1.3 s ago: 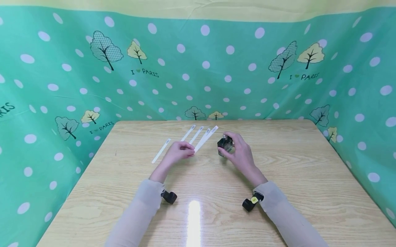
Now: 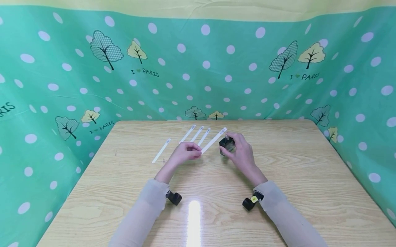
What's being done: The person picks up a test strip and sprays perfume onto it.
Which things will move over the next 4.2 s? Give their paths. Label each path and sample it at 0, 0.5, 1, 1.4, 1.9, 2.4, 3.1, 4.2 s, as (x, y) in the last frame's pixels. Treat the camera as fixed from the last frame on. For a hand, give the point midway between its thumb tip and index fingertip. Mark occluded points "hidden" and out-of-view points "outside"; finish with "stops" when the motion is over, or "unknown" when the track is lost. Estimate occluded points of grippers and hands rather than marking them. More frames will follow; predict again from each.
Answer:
white paper test strip: (213, 141) (215, 140) (214, 139) (212, 138) (210, 134) (209, 134) (211, 138) (212, 141)
left hand: (199, 153) (200, 153) (200, 151) (199, 149) (198, 146) (199, 144) (201, 144) (200, 148)

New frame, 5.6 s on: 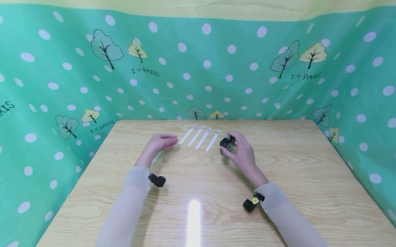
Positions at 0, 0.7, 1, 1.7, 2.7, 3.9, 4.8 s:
left hand: (173, 139) (158, 143) (153, 146) (147, 153) (150, 161) stops

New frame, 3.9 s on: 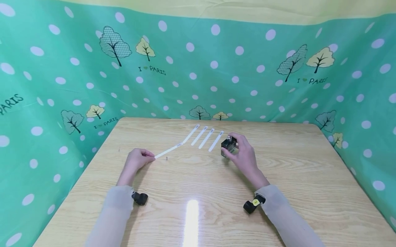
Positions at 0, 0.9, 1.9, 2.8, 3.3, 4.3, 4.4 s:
white paper test strip: (168, 151) (171, 154) (171, 154) (176, 139) (193, 133) (213, 139) (214, 139)
left hand: (150, 159) (152, 159) (152, 160) (161, 148) (178, 145) (197, 150) (198, 150)

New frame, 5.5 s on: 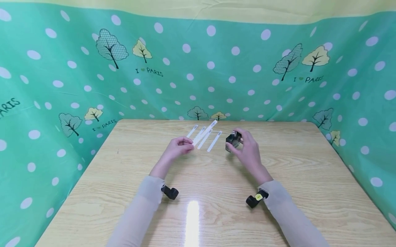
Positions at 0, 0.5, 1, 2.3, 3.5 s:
white paper test strip: (205, 133) (187, 125) (179, 126) (178, 135) (178, 135)
dark glass perfume bottle: (233, 141) (234, 142) (234, 142) (237, 140) (241, 140)
left hand: (191, 146) (174, 137) (167, 137) (164, 140) (162, 139)
right hand: (229, 137) (230, 138) (230, 138) (234, 135) (238, 135)

